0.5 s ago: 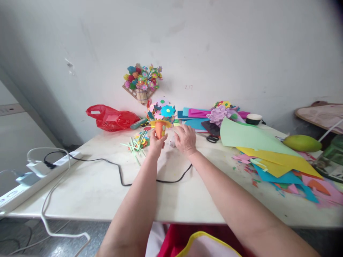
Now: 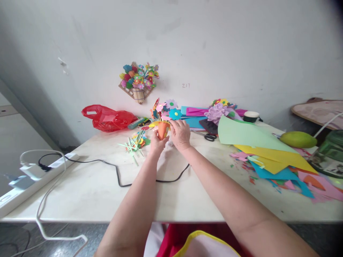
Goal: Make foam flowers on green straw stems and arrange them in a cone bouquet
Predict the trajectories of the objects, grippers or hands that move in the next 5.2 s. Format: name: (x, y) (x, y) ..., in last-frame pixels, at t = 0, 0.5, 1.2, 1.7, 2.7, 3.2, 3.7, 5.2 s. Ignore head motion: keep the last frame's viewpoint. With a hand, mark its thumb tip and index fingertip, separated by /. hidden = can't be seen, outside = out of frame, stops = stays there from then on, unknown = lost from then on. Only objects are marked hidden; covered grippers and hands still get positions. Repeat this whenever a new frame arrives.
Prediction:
left hand: (169, 138)/(162, 130) (168, 139)/(163, 131) (162, 129)/(165, 131) (160, 127)/(164, 132) (154, 129)/(166, 133) (155, 129)/(166, 134) (155, 130)/(164, 133) (164, 131)/(163, 136)
right hand: (171, 126)/(168, 121) (169, 130)/(165, 121) (169, 132)/(163, 123) (165, 133)/(160, 125) (171, 130)/(166, 122) (171, 132)/(165, 125) (163, 137)/(163, 125) (166, 125)/(165, 129)

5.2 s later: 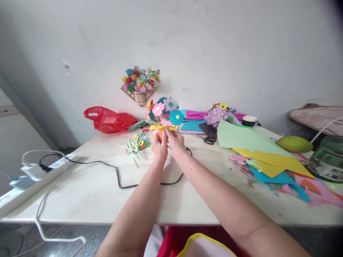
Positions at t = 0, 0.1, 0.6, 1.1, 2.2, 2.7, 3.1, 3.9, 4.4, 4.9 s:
foam flower bouquet in orange cone: (163, 119) (163, 119) (165, 119) (166, 118) (170, 117) (169, 116) (170, 116) (166, 117) (168, 117) (162, 119)
left hand: (164, 133)/(163, 138) (165, 133)/(164, 138) (169, 134)/(165, 136) (171, 135)/(166, 132) (177, 135)/(167, 127) (175, 134)/(171, 127) (175, 134)/(170, 127) (173, 134)/(169, 127) (172, 137)/(164, 128) (167, 134)/(158, 131)
right hand: (167, 128)/(166, 131) (168, 128)/(166, 131) (170, 127)/(168, 131) (173, 127)/(170, 129) (178, 124)/(176, 127) (176, 126)/(173, 129) (178, 125)/(174, 128) (175, 127)/(175, 128) (172, 131)/(171, 132) unknown

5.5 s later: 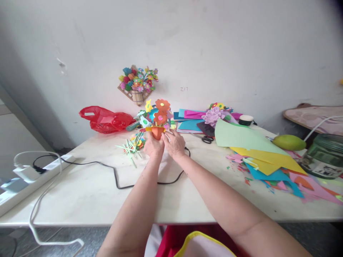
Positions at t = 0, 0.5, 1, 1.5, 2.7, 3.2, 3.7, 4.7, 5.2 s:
foam flower bouquet in orange cone: (156, 121) (157, 121) (161, 122) (162, 122) (154, 120) (143, 120) (145, 121) (148, 123) (149, 123)
white corded hot glue gun: hidden hidden hidden hidden hidden (170, 143) (172, 144) (171, 130) (171, 130)
left hand: (162, 134)/(155, 135) (163, 135)/(154, 136) (164, 136)/(156, 134) (165, 136)/(156, 133) (160, 135)/(156, 137) (153, 132)/(149, 134) unknown
right hand: (163, 135)/(164, 133) (170, 133)/(166, 133) (168, 131)/(166, 128) (167, 134)/(164, 135) (161, 143)/(154, 134) (170, 135)/(167, 134) (178, 150)/(177, 142) (167, 139)/(171, 140) unknown

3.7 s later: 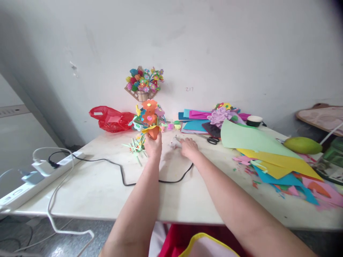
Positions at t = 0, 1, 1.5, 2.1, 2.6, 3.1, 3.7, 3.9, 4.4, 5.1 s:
foam flower bouquet in orange cone: (151, 120) (153, 123) (155, 122) (153, 123) (152, 122) (160, 121) (167, 123) (167, 123) (165, 123) (164, 123)
white corded hot glue gun: (177, 143) (176, 130) (176, 130) (177, 130) (182, 141) (179, 146) hidden hidden hidden hidden
right hand: (182, 149)/(181, 142) (172, 139)/(176, 139) unknown

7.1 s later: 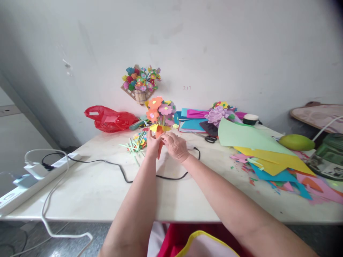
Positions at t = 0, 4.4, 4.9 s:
left hand: (164, 134)/(157, 128) (165, 135)/(159, 135) (166, 137)/(161, 136)

